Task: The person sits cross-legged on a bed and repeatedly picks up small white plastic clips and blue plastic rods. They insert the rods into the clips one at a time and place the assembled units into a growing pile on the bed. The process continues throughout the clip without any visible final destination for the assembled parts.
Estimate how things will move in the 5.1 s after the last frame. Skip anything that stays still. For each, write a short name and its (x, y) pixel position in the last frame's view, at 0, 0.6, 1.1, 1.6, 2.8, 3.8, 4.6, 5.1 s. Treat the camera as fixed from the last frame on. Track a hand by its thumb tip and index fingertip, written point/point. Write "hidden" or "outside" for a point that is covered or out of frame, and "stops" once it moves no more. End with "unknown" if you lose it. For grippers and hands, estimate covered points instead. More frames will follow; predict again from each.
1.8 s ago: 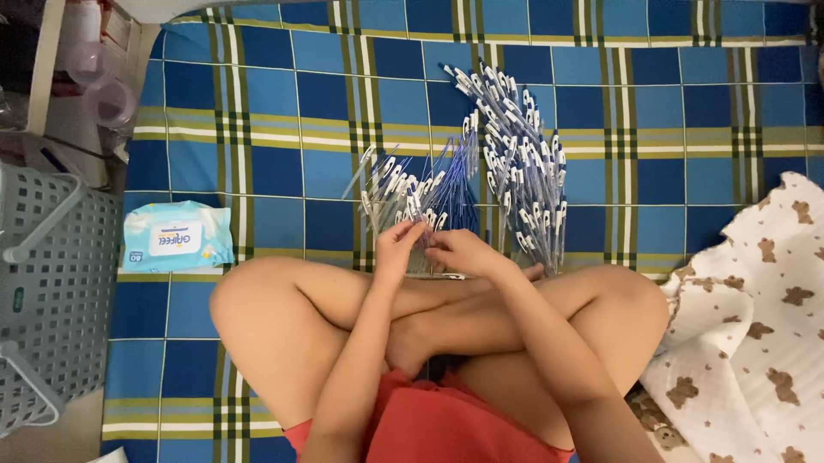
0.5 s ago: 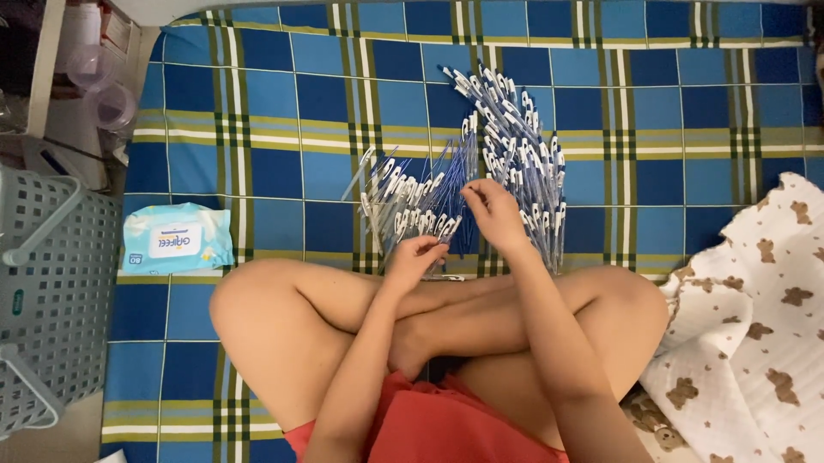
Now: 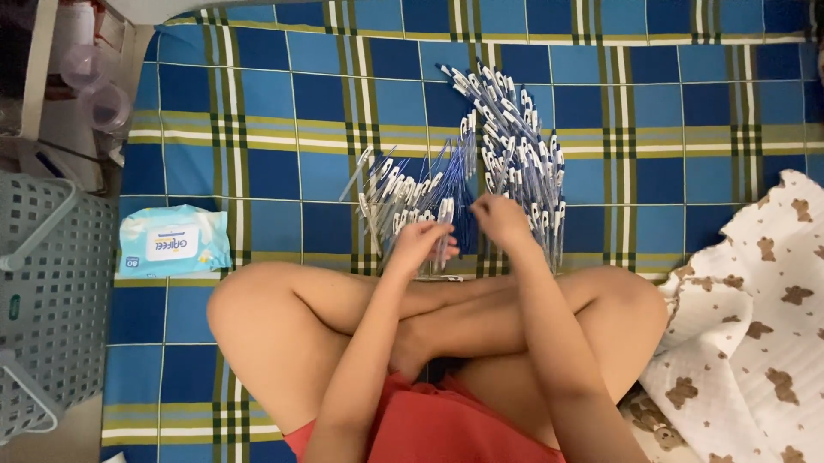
clear pen with white clip: (444, 225) (462, 212) (410, 226) hidden hidden hidden hidden hidden
clear pen with white clip: hidden hidden hidden (501, 208) (433, 229) (434, 240) (433, 225) (443, 223)
thin blue pen refill: hidden hidden hidden hidden hidden (472, 196) (521, 169) (513, 177)
left hand: (451, 226)/(453, 230) (465, 202)/(474, 205) (419, 226)/(414, 224) (400, 227)/(390, 221) (438, 232)/(437, 231) (437, 234)/(438, 235) (442, 228)/(437, 226) (449, 228)/(445, 229)
right hand: (472, 208)/(472, 210) (500, 197)/(497, 195) (495, 204)/(501, 199) (493, 207)/(503, 211) (445, 206)/(447, 205) (488, 179)/(480, 170) (534, 155)/(533, 151) (525, 156)/(523, 152)

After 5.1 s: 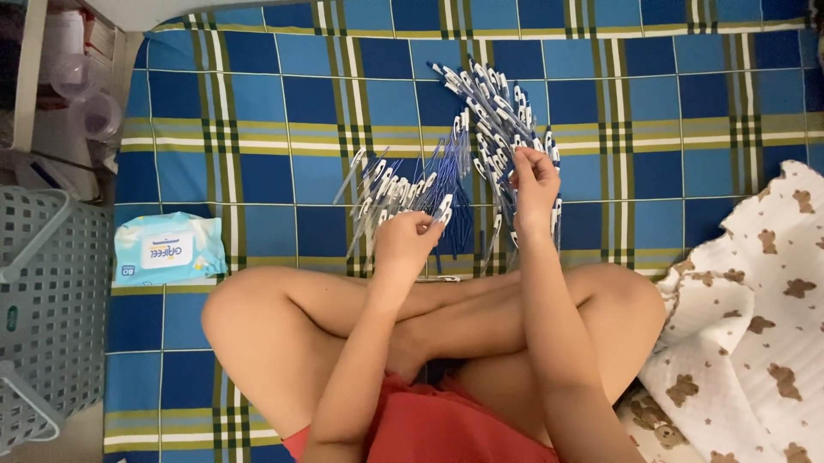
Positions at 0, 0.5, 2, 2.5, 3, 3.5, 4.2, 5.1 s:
thin blue pen refill: (506, 172) (457, 225) hidden hidden hidden hidden hidden hidden
clear pen with white clip: hidden hidden (428, 229) (428, 230) (427, 230) (429, 233) (440, 216) (448, 215)
left hand: (442, 226)/(439, 227) (433, 228)/(426, 226) (432, 234)/(433, 228) (429, 235)/(434, 231) (430, 234)/(431, 231) (434, 240)/(432, 234) (446, 215)/(454, 246) (452, 214)/(444, 213)
right hand: (518, 152)/(516, 148) (454, 209)/(455, 205) (443, 190)/(444, 183) (444, 192)/(443, 194) (442, 199)/(446, 201) (473, 172)/(475, 181) (460, 214)/(462, 209) (500, 219)/(504, 220)

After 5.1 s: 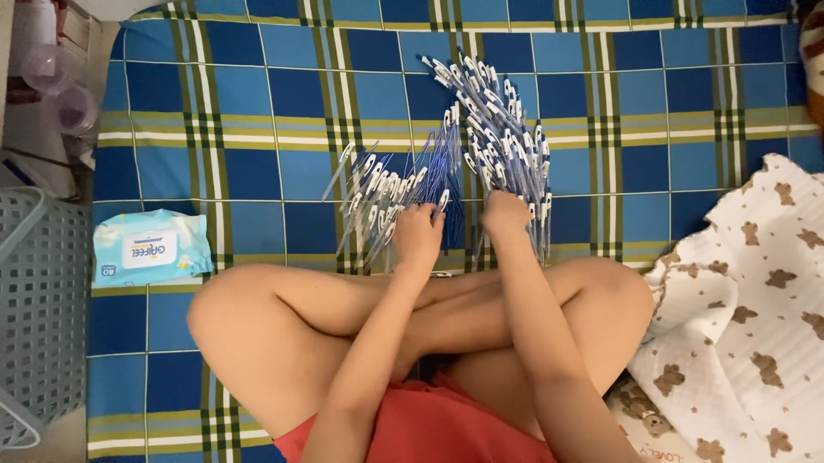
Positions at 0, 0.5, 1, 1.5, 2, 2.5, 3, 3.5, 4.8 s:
clear pen with white clip: hidden (437, 223) (430, 226) (432, 225) (437, 218) (439, 218) (422, 206) hidden hidden
bunch of clear pens with white clips: hidden hidden hidden hidden hidden hidden hidden (492, 183) (431, 204)
left hand: (441, 211)/(434, 210) (450, 232)/(441, 221) (435, 234)/(431, 225) (438, 235)/(435, 227) (443, 221)/(450, 224) (439, 214)/(460, 217) (422, 220)/(427, 208) (409, 224)/(405, 207) (433, 225)/(432, 217)
right hand: (490, 215)/(493, 216) (448, 208)/(445, 197) (447, 187)/(443, 187) (465, 170)/(460, 174) (454, 191)/(459, 192) (450, 198)/(456, 201) (457, 193)/(460, 188) (479, 190)/(491, 186) (434, 193)/(435, 200)

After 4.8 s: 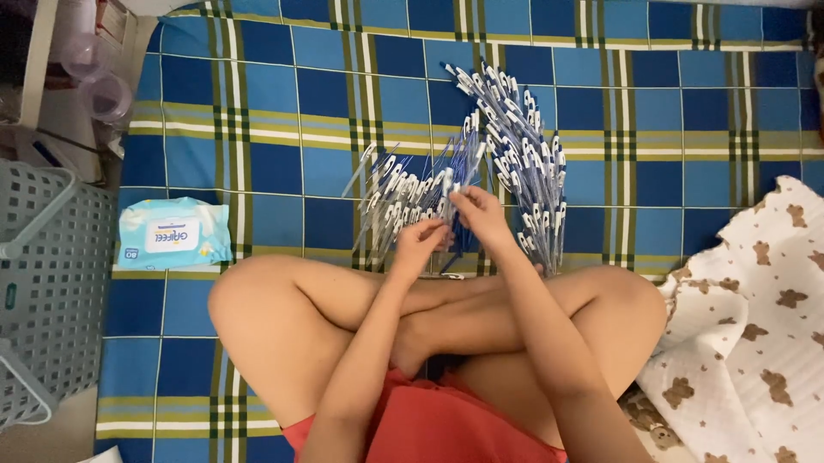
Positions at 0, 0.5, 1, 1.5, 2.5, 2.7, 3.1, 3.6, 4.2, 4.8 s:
bunch of blue pen refills: hidden hidden hidden hidden hidden (481, 187) (482, 192) (499, 181) (483, 186) (477, 186)
right hand: (454, 195)/(454, 202) (457, 187)/(457, 202) (438, 237)/(445, 249) (437, 233)/(441, 248) (473, 180)/(470, 181) (486, 172)/(483, 175) (465, 185)/(469, 189) (512, 159)/(507, 164) (469, 177)/(465, 180) (481, 170)/(473, 174)

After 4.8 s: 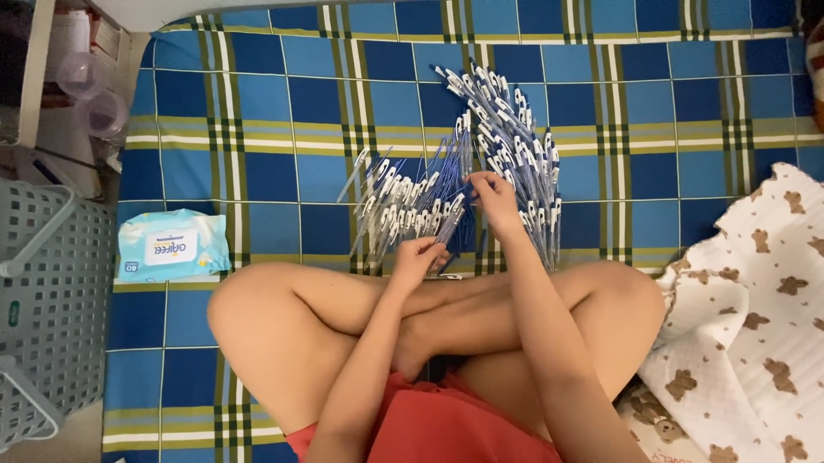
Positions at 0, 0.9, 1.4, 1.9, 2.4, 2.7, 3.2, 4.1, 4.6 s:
bunch of clear pens with white clips: (449, 224) (448, 237) (437, 237) (415, 226) (414, 224) (412, 228) hidden hidden hidden
bunch of blue pen refills: (470, 190) (461, 211) (457, 214) hidden hidden hidden hidden hidden hidden
small bunch of clear pens with white clips: (462, 136) (462, 136) (462, 136) (462, 136) (466, 142) (468, 143) (427, 244) (443, 239) (448, 243)
left hand: (444, 246)/(446, 241) (455, 250)/(462, 249) (445, 250)/(452, 246) (426, 239)/(418, 233) (417, 236)/(408, 227) (413, 230)/(408, 215) (432, 232)/(435, 236) (446, 249)/(450, 247) (447, 254)/(450, 249)
right hand: (473, 174)/(466, 179) (450, 209)/(450, 205) (450, 202)/(451, 197) (473, 171)/(476, 169) (460, 173)/(474, 178) (468, 168)/(476, 174) (420, 254)/(415, 253) (458, 205)/(454, 208) (493, 181)/(484, 181)

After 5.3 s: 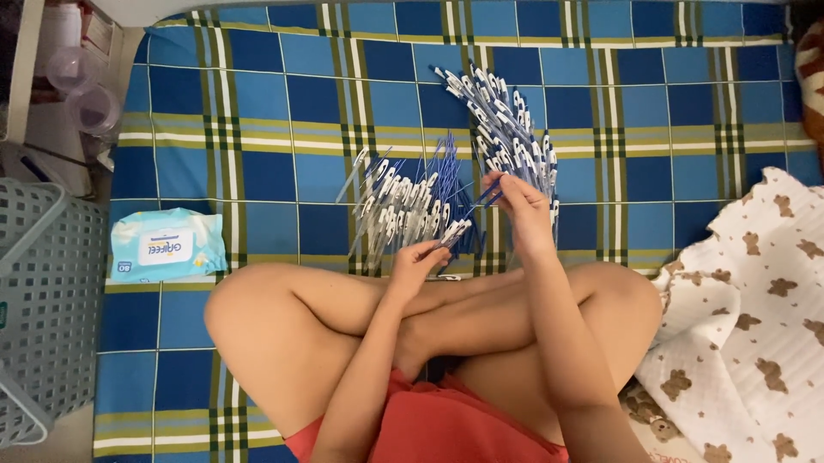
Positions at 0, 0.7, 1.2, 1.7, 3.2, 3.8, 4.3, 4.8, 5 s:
small bunch of clear pens with white clips: (447, 240) (441, 238) (444, 238) (445, 238) (398, 233) hidden hidden hidden hidden
bunch of blue pen refills: (488, 195) (478, 211) (484, 207) (493, 192) hidden hidden hidden hidden hidden
few blue pens with white clips: hidden hidden hidden hidden (531, 227) (527, 228) (469, 230) (449, 239) (448, 239)
left hand: (445, 250)/(447, 242) (440, 246)/(441, 240) (445, 247)/(444, 242) (441, 248)/(445, 241) (400, 237)/(393, 244) (397, 241)/(388, 241) (434, 240)/(433, 229) (452, 259)/(454, 254) (449, 257)/(452, 253)
right hand: (503, 176)/(490, 171) (452, 206)/(458, 213) (460, 205)/(463, 203) (487, 182)/(483, 182) (524, 245)/(529, 245) (525, 241)/(524, 244) (462, 226)/(468, 236) (447, 235)/(448, 240) (455, 210)/(449, 213)

